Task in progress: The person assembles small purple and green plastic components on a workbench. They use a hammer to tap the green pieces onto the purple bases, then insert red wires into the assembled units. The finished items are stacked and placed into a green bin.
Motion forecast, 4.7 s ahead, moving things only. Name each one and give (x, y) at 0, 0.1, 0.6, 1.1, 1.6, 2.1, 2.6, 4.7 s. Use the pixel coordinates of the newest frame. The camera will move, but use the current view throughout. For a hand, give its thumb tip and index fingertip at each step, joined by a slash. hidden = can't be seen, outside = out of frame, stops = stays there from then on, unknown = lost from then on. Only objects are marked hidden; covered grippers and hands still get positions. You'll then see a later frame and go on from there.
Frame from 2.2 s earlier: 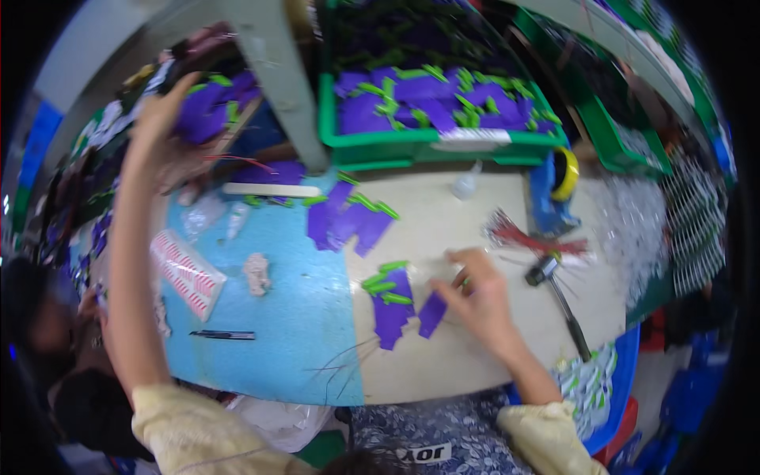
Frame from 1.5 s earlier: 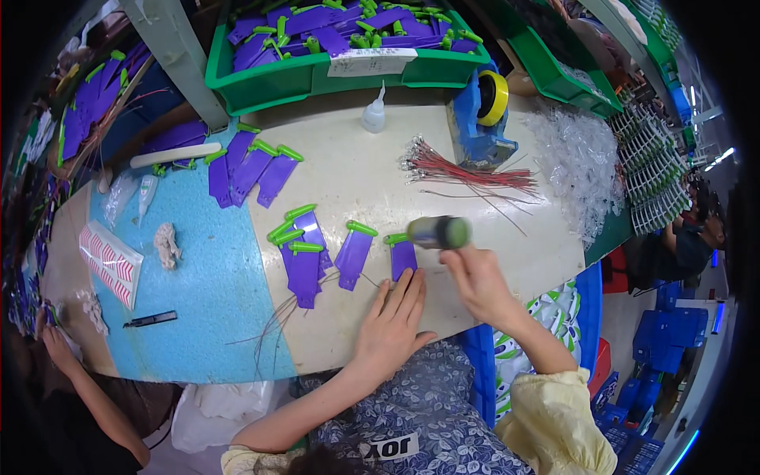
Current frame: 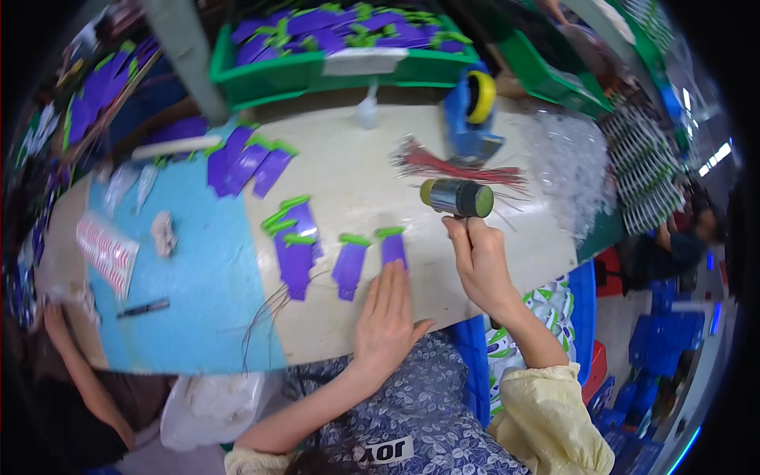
mallet hammer: (461, 209) (457, 209) (428, 219) (430, 260) (398, 281) (388, 221) (349, 227) (441, 198)
bunch of wired purple and green pieces: (294, 246) (294, 246) (294, 246) (294, 246) (294, 246) (294, 246) (294, 246) (330, 267)
purple piece with green tip: (392, 248) (387, 251) (421, 242) (421, 242) (421, 242) (421, 242) (421, 242) hidden
purple piece with green tip: (349, 266) (349, 266) (398, 247) (385, 248) (385, 248) (385, 248) (385, 248) hidden
purple piece with green tip: (297, 266) (297, 266) (297, 266) (284, 274) (339, 292) (349, 290) stops
left hand: (424, 321)/(400, 275) (417, 329)/(398, 282) (399, 291)/(400, 255) (294, 292)/(284, 274) (348, 307)/(346, 293) (363, 292)/(334, 259) (369, 307)/(344, 272) (326, 267)/(313, 248)
right hand: (447, 221)/(449, 233) (434, 233)/(438, 237) (416, 232)/(431, 225) (417, 286)/(419, 277) (384, 293)/(403, 291) (393, 244)/(398, 239) (362, 248)/(382, 247) (403, 255)/(414, 244)

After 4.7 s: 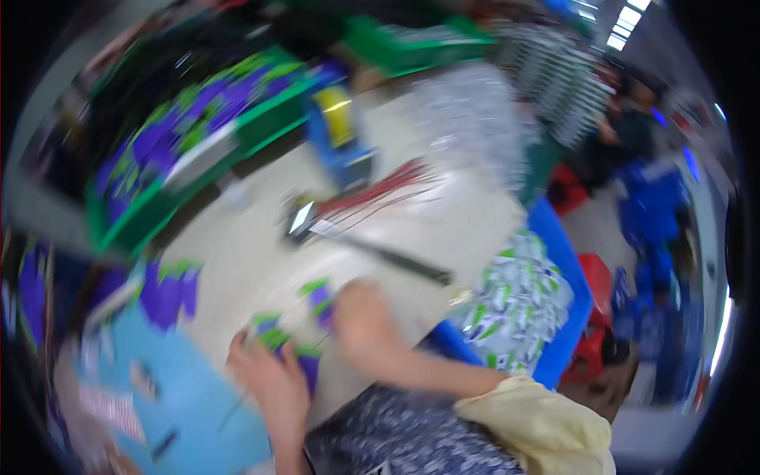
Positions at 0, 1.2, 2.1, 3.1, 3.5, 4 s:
bunch of wired purple and green pieces: (280, 347) (318, 306) (282, 360) (260, 367) (263, 392) (261, 372)
purple piece with green tip: hidden hidden (317, 331) (314, 339) (320, 365) (313, 340)
left hand: (277, 349)/(257, 338) (277, 359)/(246, 342) (339, 351)/(257, 323) (309, 349)/(248, 323) (333, 367)/(272, 352) (301, 364)/(266, 343)
right hand: (340, 305)/(347, 288) (338, 317)/(325, 279) (320, 360)/(300, 332) (321, 341)/(320, 329) (328, 360)/(324, 350) (322, 332)/(322, 316)

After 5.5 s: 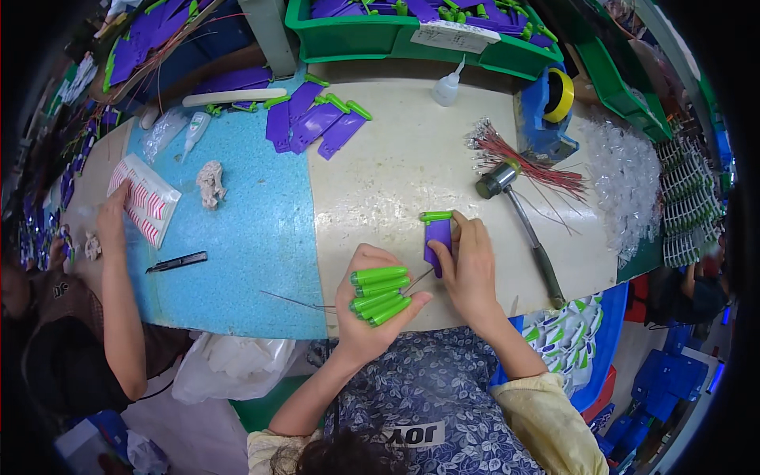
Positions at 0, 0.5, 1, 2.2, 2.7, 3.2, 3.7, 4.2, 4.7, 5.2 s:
mallet hammer: (522, 220) (522, 220) (522, 220) (502, 227) (529, 194) (545, 204) stops
bunch of wired purple and green pieces: (381, 294) (378, 300) (383, 274) (474, 303) (472, 247) (417, 305) (292, 239) (355, 279) (125, 24) (158, 13)
purple piece with green tip: (437, 241) (410, 219) hidden (457, 242) (455, 228) (453, 285) hidden hidden hidden hidden
left hand: (426, 296)/(399, 273) (415, 286)/(388, 270) (420, 284)/(396, 248) (442, 312)/(462, 284) (454, 263)/(456, 238) (456, 295)/(427, 275) (367, 240)/(332, 200) (389, 250)/(362, 235) (151, 11)/(121, 37) (242, 74)/(236, 62)
right hand: (443, 242)/(457, 218) (412, 239)/(411, 221) (394, 289)/(420, 242) (496, 247)/(505, 252) (524, 204)/(532, 206) (445, 305)/(459, 266) (455, 251)/(473, 210) (433, 112)/(471, 83) (462, 143)/(492, 111) (550, 224)/(556, 213)

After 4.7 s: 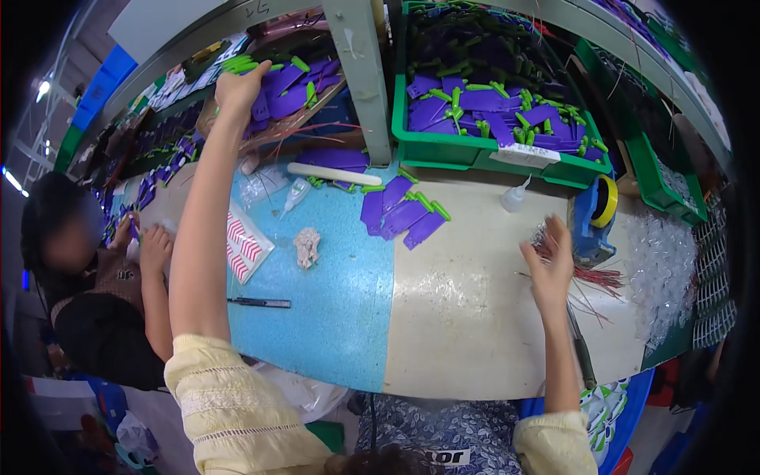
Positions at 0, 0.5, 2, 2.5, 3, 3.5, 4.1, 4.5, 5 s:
bunch of wired purple and green pieces: (241, 67) (285, 88) stops
stack of purple and green pieces: (400, 211) (400, 211) (367, 283) (402, 264) (446, 251) (444, 272) (445, 284) (444, 289) (374, 214)
small stack of purple and green covers: hidden hidden (401, 226) (439, 303) (493, 271) (484, 299) (559, 284) (484, 314) (542, 286)
left hand: (268, 64)/(236, 77) (365, 172)/(360, 159) (391, 267)/(397, 276) (431, 258)/(434, 269) (454, 227)/(456, 230) (447, 253)/(463, 246) (456, 292)/(450, 282) (465, 286)/(466, 269) (390, 227)/(373, 219)
right hand: (525, 246)/(553, 218) (588, 320)/(594, 310) (395, 224)/(406, 193) (441, 296)/(438, 262) (464, 284)/(474, 268) (451, 314)/(449, 310) (528, 291)/(537, 278) (450, 331)/(466, 311) (525, 293)/(536, 283)

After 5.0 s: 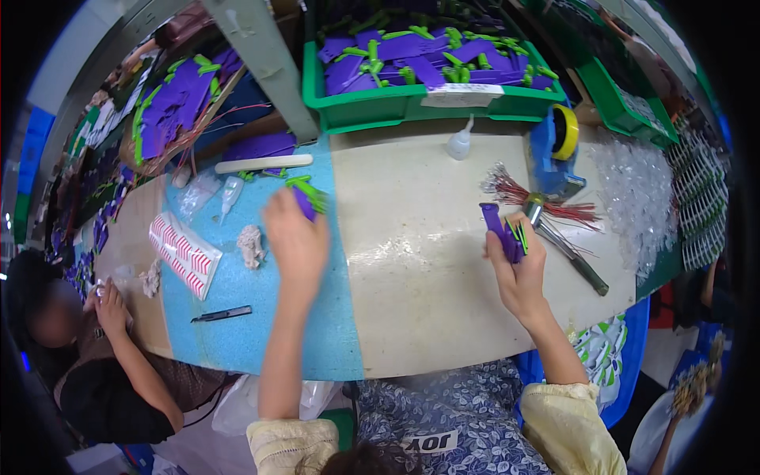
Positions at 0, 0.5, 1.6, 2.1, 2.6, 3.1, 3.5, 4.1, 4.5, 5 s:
mallet hammer: (560, 242) (557, 207) (482, 12) stops
stack of purple and green pieces: (306, 198) (328, 256) (455, 285) (453, 321) (468, 305) (448, 316) stops
small stack of purple and green covers: (505, 234) (575, 228) (505, 322) (544, 239) (535, 275) stops
handful of purple and green bases: hidden hidden hidden hidden hidden (363, 41) (406, 217) (341, 72) (322, 57) (330, 55)
handful of purple and green covers: hidden hidden hidden hidden hidden hidden hidden (471, 5) (469, 28) (410, 43)
left hand: (327, 208)/(308, 203) (347, 248)/(345, 228) (480, 278)/(474, 268) (453, 295)/(473, 301) (465, 314)/(473, 294) (392, 253)/(371, 219) (399, 185)/(392, 153) (357, 93)/(339, 73) (332, 31)/(348, 55) (360, 41)/(372, 54)
right hand: (490, 244)/(498, 232) (573, 225)/(573, 207) (495, 301)/(496, 270) (542, 251)/(541, 230) (527, 256)/(532, 214) (396, 64)/(400, 54) (438, 228)/(428, 186) (464, 16)/(475, 16) (457, 32)/(460, 31) (405, 58)/(431, 57)

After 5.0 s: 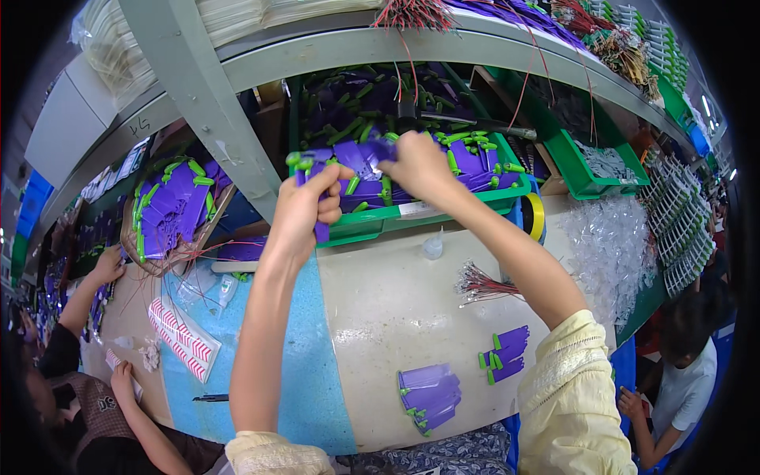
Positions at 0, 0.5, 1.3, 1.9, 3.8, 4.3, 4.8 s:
handful of purple and green bases: (309, 178) (339, 286) (323, 252) (317, 149) (429, 365) stops
handful of purple and green covers: (382, 151) (431, 303) (411, 251) (475, 187) (516, 325) stops
left hand: (335, 165)/(347, 174) (358, 260)/(381, 266) (352, 221)/(364, 217) (331, 167)/(310, 158) (426, 343)/(428, 312) (430, 346)/(423, 304) (430, 343)/(424, 312)
right hand: (377, 167)/(402, 163) (417, 301)/(416, 279) (375, 287)/(385, 246) (439, 193)/(446, 191) (446, 327)/(447, 323) (434, 328)/(433, 323) (434, 328)/(434, 323)

